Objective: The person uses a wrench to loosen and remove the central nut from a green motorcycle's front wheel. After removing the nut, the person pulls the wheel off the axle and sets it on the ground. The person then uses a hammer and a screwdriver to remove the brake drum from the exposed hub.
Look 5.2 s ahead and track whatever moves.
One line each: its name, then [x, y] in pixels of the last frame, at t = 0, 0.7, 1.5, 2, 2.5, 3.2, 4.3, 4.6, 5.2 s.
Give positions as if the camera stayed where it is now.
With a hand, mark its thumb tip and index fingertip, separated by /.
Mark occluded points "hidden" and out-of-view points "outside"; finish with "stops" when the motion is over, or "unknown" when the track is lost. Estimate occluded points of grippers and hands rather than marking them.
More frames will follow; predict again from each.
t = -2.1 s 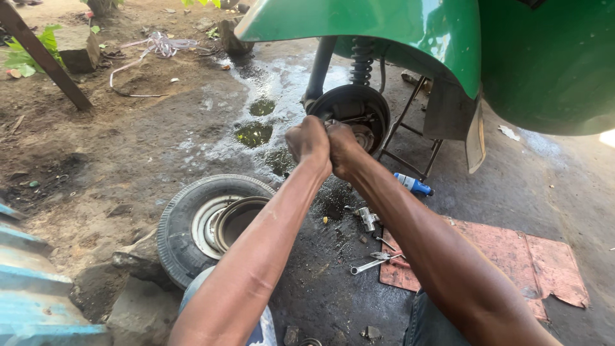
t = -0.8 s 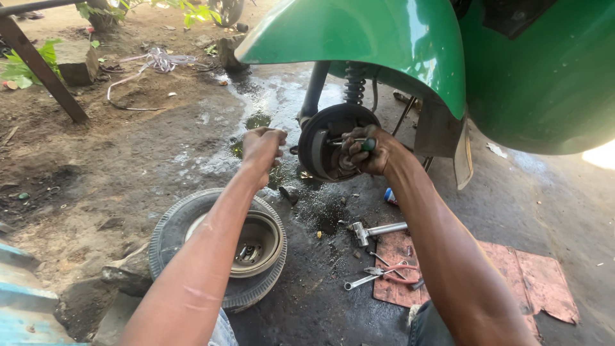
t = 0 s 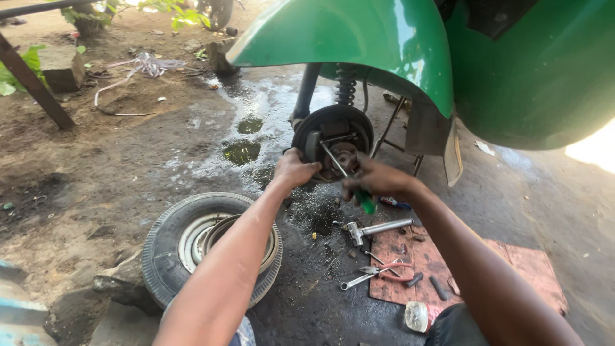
green-handled screwdriver: [348, 179] [361, 212] [334, 212] [344, 204] [348, 200] [386, 160] [387, 155] [383, 161] [396, 175]
curved metal brake shoe: [311, 153] [312, 153] [313, 156] [313, 154] [314, 153] [313, 156] [317, 170] [321, 184] [328, 192]
curved metal brake shoe: [359, 146] [359, 146] [359, 146] [359, 146] [359, 146] [359, 146] [370, 163] [371, 179] [381, 183]
thin brake return spring: [337, 138] [337, 138] [337, 138] [337, 138] [337, 138] hidden [341, 146] [341, 160] [352, 164]
left hand: [319, 167]/[301, 161] [323, 176]/[303, 168] [330, 179]/[306, 170] [326, 175]/[303, 171] [322, 170]/[303, 163] [323, 175]/[302, 165] [322, 168]/[317, 166] [320, 163]/[326, 167] [329, 166]/[334, 173]
right hand: [349, 181]/[348, 170] [354, 219]/[359, 218] [326, 208]/[328, 209] [336, 207]/[341, 206] [343, 195]/[344, 196] [376, 156]/[380, 156] [365, 150]/[375, 166] [359, 180]/[376, 168] [370, 181]/[377, 182]

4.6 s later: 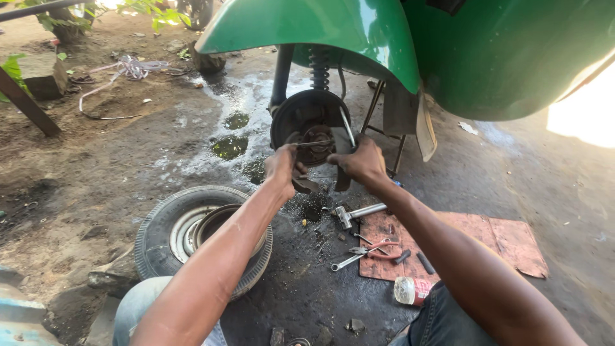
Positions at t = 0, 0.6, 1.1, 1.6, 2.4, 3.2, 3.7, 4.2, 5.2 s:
green-handled screwdriver: [353, 142] [366, 154] [359, 154] [343, 157] [342, 151] [353, 152] [352, 148] [353, 148] [361, 150]
curved metal brake shoe: [295, 166] [301, 174] [299, 177] [287, 168] [285, 161] [283, 161] [282, 157] [268, 159] [271, 171]
curved metal brake shoe: [342, 160] [351, 162] [345, 161] [326, 165] [327, 165] [335, 157] [333, 156] [335, 155] [349, 167]
thin brake return spring: [313, 143] [324, 146] [318, 148] [303, 152] [299, 147] [308, 139] [303, 143] [307, 144] [313, 152]
left hand: [293, 147]/[300, 151] [302, 149]/[308, 156] [286, 134]/[295, 161] [269, 131]/[281, 158] [270, 130]/[277, 141] [278, 129]/[292, 139] [270, 137]/[283, 139] [247, 134]/[264, 142] [298, 163]/[293, 143]
right hand: [330, 160]/[347, 150] [341, 161]/[349, 162] [330, 161]/[343, 163] [318, 168]/[333, 157] [313, 163]/[328, 155] [323, 154]/[330, 149] [325, 155]/[336, 141] [326, 153]/[335, 146] [344, 158]/[341, 144]

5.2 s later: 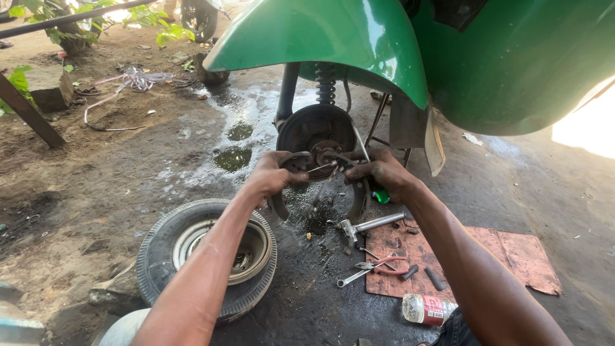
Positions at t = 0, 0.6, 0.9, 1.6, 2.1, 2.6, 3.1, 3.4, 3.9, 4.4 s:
green-handled screwdriver: [370, 165] [377, 162] [374, 154] [367, 142] [356, 153] [368, 160] [361, 165] [361, 165] [388, 146] [379, 155]
curved metal brake shoe: [278, 186] [282, 182] [293, 200] [318, 206] [310, 205] [307, 181] [313, 192] [313, 184] [306, 208] [310, 203]
curved metal brake shoe: [358, 183] [361, 178] [357, 170] [358, 153] [350, 156] [353, 179] [349, 189] [349, 188] [365, 151] [360, 159]
thin brake return spring: [321, 167] [318, 155] [331, 165] [322, 162] [318, 158] [300, 140] [322, 139] [320, 134] [326, 158] [321, 154]
left hand: [305, 178]/[300, 157] [304, 169]/[301, 155] [320, 173]/[318, 180] [341, 178]/[336, 186] [340, 178]/[333, 186] [328, 171]/[319, 167] [331, 176]/[324, 174] [330, 172]/[327, 172] [329, 187]/[326, 187] [326, 179]/[325, 177]
right hand: [353, 174]/[349, 158] [356, 165]/[352, 158] [352, 158]/[350, 147] [356, 161]/[361, 146] [352, 166]/[352, 143] [342, 169]/[346, 158] [338, 161]/[341, 168] [342, 157]/[343, 174] [370, 128]/[364, 144] [360, 133]/[353, 152]

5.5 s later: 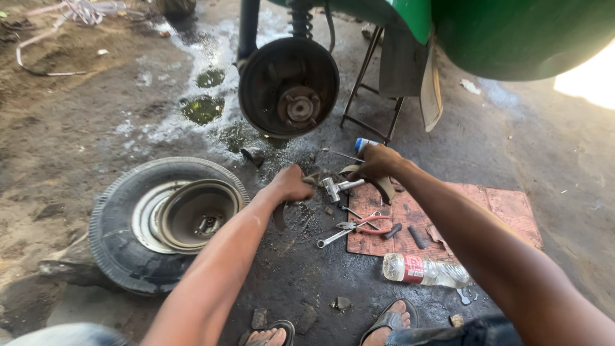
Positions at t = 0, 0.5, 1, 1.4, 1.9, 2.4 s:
green-handled screwdriver: [357, 159] [345, 168] [344, 164] [344, 166] [343, 165] [339, 164]
curved metal brake shoe: [284, 203] [295, 200] [290, 200] [287, 200] [283, 203] [296, 195]
curved metal brake shoe: [375, 182] [358, 182] [357, 178] [356, 179] [355, 178] [351, 186]
left hand: [311, 194]/[301, 190] [307, 181]/[302, 186] [301, 180]/[295, 186] [291, 172]/[289, 179] [285, 179]/[285, 185] [303, 167]/[301, 172]
right hand: [348, 180]/[358, 167] [337, 181]/[343, 176] [336, 178]/[342, 168] [336, 181]/[343, 169] [337, 180]/[344, 170] [328, 181]/[327, 176]

